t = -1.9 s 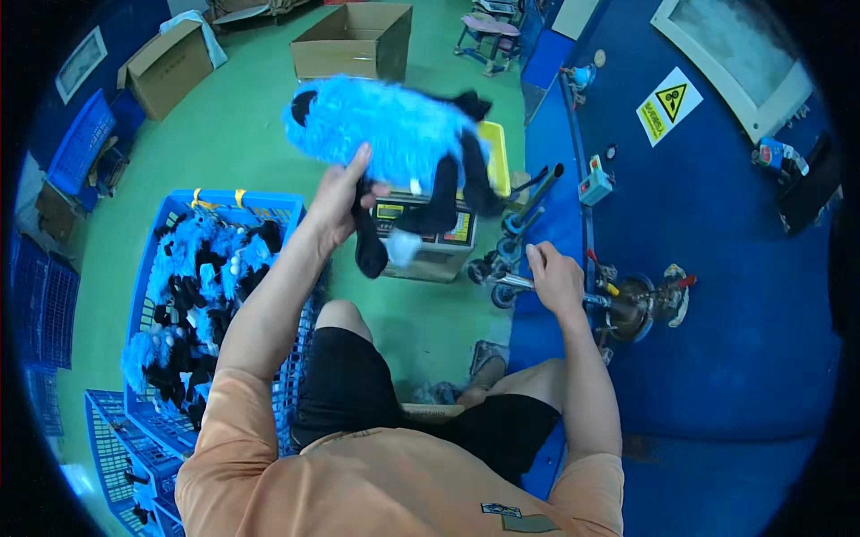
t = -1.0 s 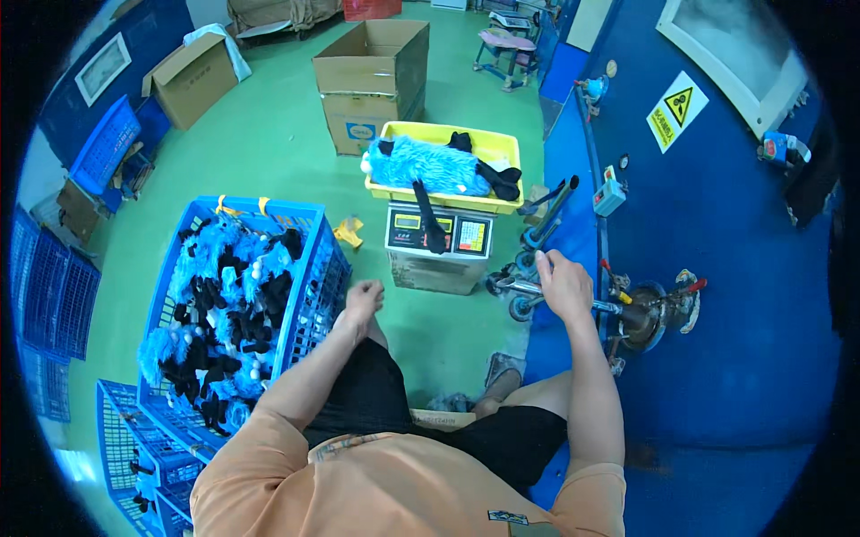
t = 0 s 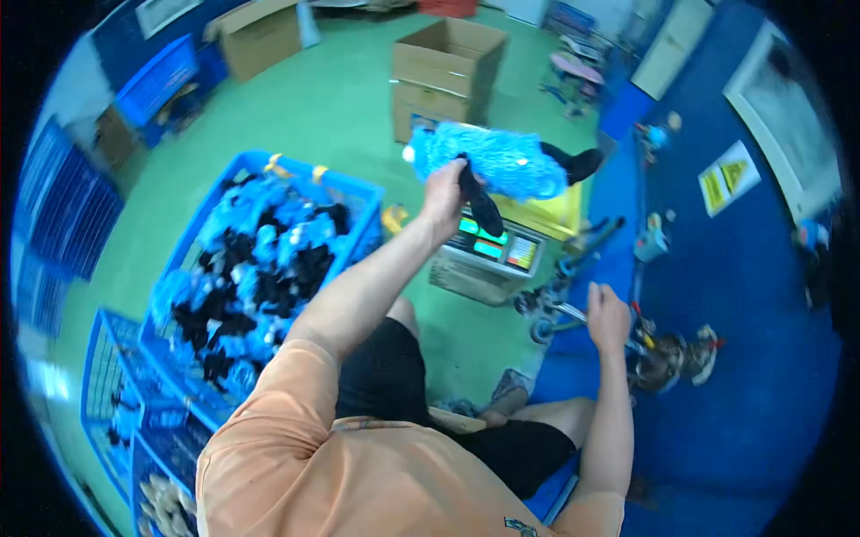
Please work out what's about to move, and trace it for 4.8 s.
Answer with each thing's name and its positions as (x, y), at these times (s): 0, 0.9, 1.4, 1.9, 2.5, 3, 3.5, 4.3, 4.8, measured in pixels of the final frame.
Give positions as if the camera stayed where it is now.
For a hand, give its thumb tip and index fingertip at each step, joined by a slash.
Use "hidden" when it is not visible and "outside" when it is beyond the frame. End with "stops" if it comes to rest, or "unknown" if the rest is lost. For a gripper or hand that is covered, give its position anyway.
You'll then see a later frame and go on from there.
left hand: (469, 165)/(480, 173) (297, 297)/(289, 300) (356, 284)/(342, 279) (352, 276)/(341, 280) (349, 257)/(338, 247) (365, 256)/(354, 243) (381, 253)/(370, 243) (402, 251)/(394, 248) (364, 242)/(362, 249)
right hand: (594, 287)/(598, 301) (627, 260)/(632, 252) (664, 257)/(669, 251) (764, 296)/(767, 285) unknown

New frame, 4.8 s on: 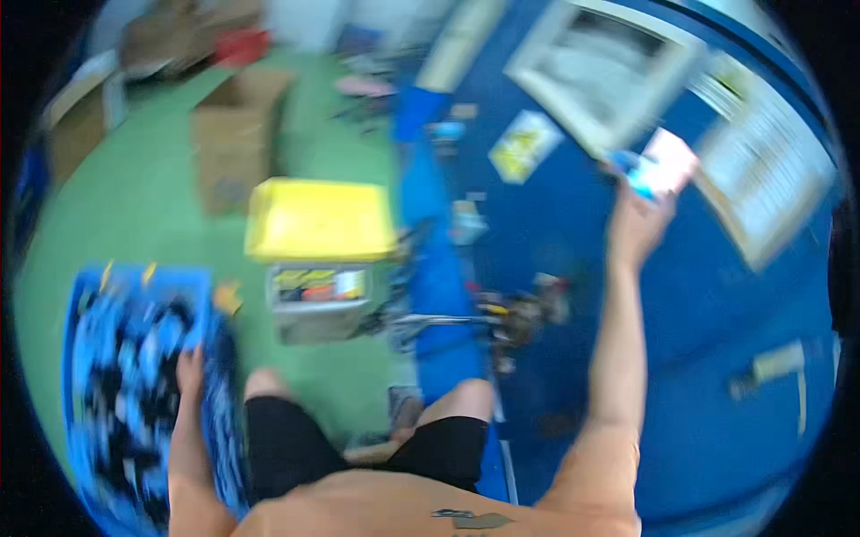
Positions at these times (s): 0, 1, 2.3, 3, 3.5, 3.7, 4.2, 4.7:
blue furry plush toy with black limbs: hidden hidden (322, 373) (334, 366) (371, 328) (449, 329) (401, 314) (414, 299)
left hand: (213, 332)/(213, 340) (227, 457)/(222, 462) (298, 339)/(309, 327) (313, 358)/(316, 358) (344, 312)/(354, 299) (390, 316)/(396, 292) (366, 321)/(354, 298) (385, 333)/(388, 327)
right hand: (623, 180)/(647, 184) (479, 286)/(476, 293) (378, 340)/(369, 334) (358, 371)/(358, 360) (406, 324)/(405, 308) (503, 326)/(501, 317) (388, 319)/(400, 305) (430, 278)/(435, 281)

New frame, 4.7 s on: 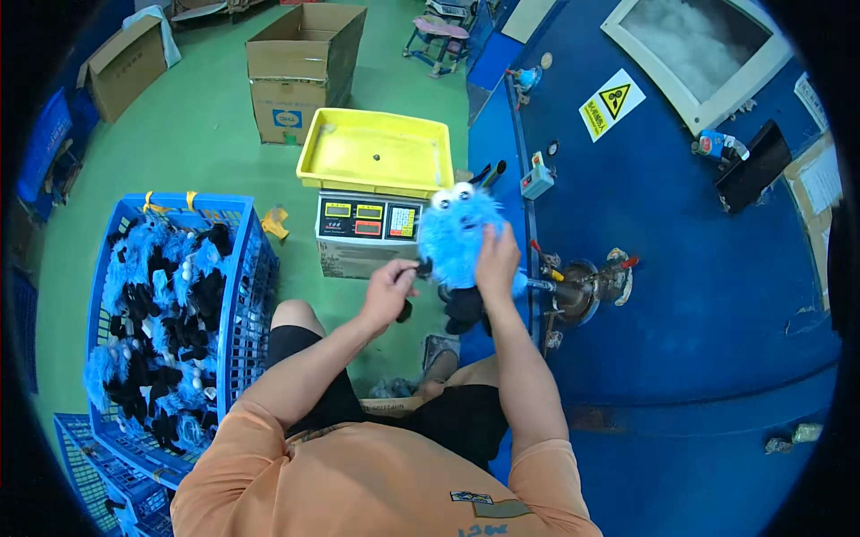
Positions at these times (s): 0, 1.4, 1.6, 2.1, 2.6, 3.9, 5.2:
blue furry plush toy with black limbs: (464, 247) (510, 276) (537, 281) (514, 279) (530, 280) (507, 276) (504, 278)
left hand: (426, 279)/(431, 272) (416, 273)/(415, 271) (444, 269)/(444, 268) (432, 264)/(434, 262) (445, 279)/(448, 270) (429, 268)/(434, 262) (417, 274)/(422, 264)
right hand: (485, 227)/(490, 231) (467, 270)/(474, 267) (505, 279)/(510, 276) (473, 275)/(479, 265) (480, 268)/(484, 263) (429, 241)/(435, 243) (526, 311)/(517, 318)

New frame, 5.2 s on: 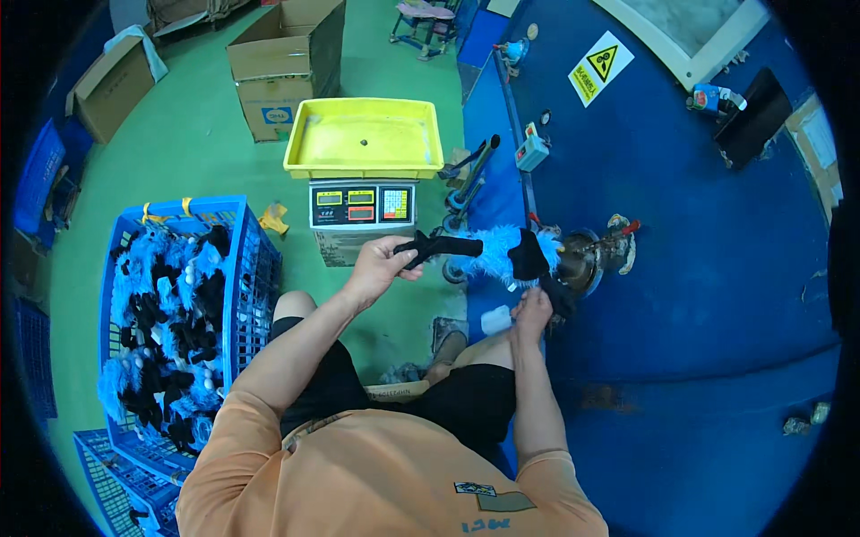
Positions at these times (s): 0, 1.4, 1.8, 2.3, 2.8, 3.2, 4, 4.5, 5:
blue furry plush toy with black limbs: (505, 255) (518, 252) (535, 256) (507, 251) (483, 244) (444, 242) (482, 250) (520, 263) (508, 260)
left hand: (413, 255)/(418, 246) (432, 259)/(437, 257) (447, 241)/(449, 241) (407, 243)/(408, 243) (364, 251)/(369, 253) (377, 250)/(416, 257) (462, 286)/(460, 267) (438, 242)/(443, 243) (415, 239)/(419, 242)
right hand: (532, 289)/(523, 296) (480, 255)/(487, 249) (495, 257)/(502, 248) (464, 255)/(471, 245) (432, 253)/(440, 240) (429, 268)/(423, 251) (423, 219)/(420, 202) (497, 259)/(502, 246) (466, 256)/(483, 246)

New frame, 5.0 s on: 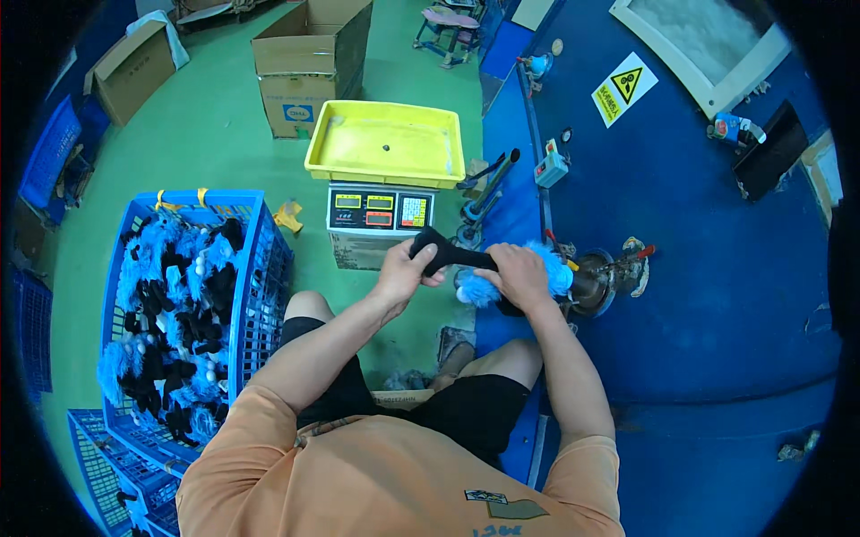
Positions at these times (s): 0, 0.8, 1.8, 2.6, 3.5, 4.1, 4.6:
blue furry plush toy with black limbs: (521, 275) (450, 262) (487, 259) (485, 262) (465, 255) (496, 257) (445, 254)
left hand: (431, 249)/(434, 252) (396, 266)/(396, 250) (463, 257)/(455, 244) (452, 253)/(444, 236) (431, 264)/(419, 227) (467, 257)/(452, 222) (404, 248)/(392, 224)
right hand: (480, 269)/(497, 260) (431, 223)/(453, 233) (491, 263)/(503, 236) (486, 261)/(495, 257) (468, 252)/(477, 247) (493, 262)/(511, 258) (453, 230)/(467, 236)

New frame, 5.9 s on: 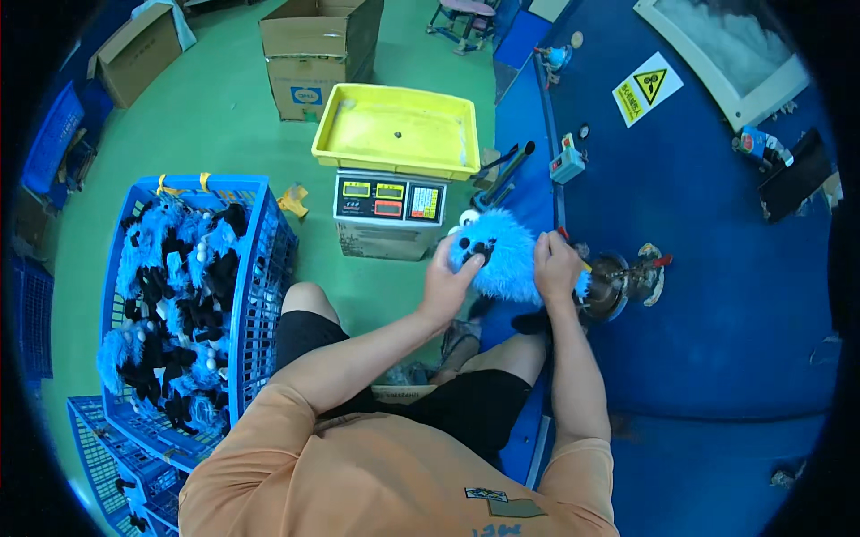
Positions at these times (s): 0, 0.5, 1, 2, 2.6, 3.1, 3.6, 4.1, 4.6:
blue furry plush toy with black limbs: (511, 259) (487, 250) (501, 261) (458, 252) (461, 240) (440, 237) (434, 236) (431, 225) (353, 102)
left hand: (478, 260)/(467, 235) (450, 251)/(437, 227) (463, 273)/(448, 253) (449, 275)/(445, 260) (460, 261)/(451, 248) (445, 258)/(438, 248) (437, 256)/(431, 247) (431, 244)/(425, 236) (343, 122)/(352, 130)
right hand: (543, 237)/(549, 252) (516, 230)/(522, 245) (528, 241)/(536, 250) (482, 218)/(494, 232) (499, 233)/(511, 243) (491, 226)/(499, 236) (487, 223)/(492, 233) (483, 219)/(486, 227) (490, 228)/(496, 232)

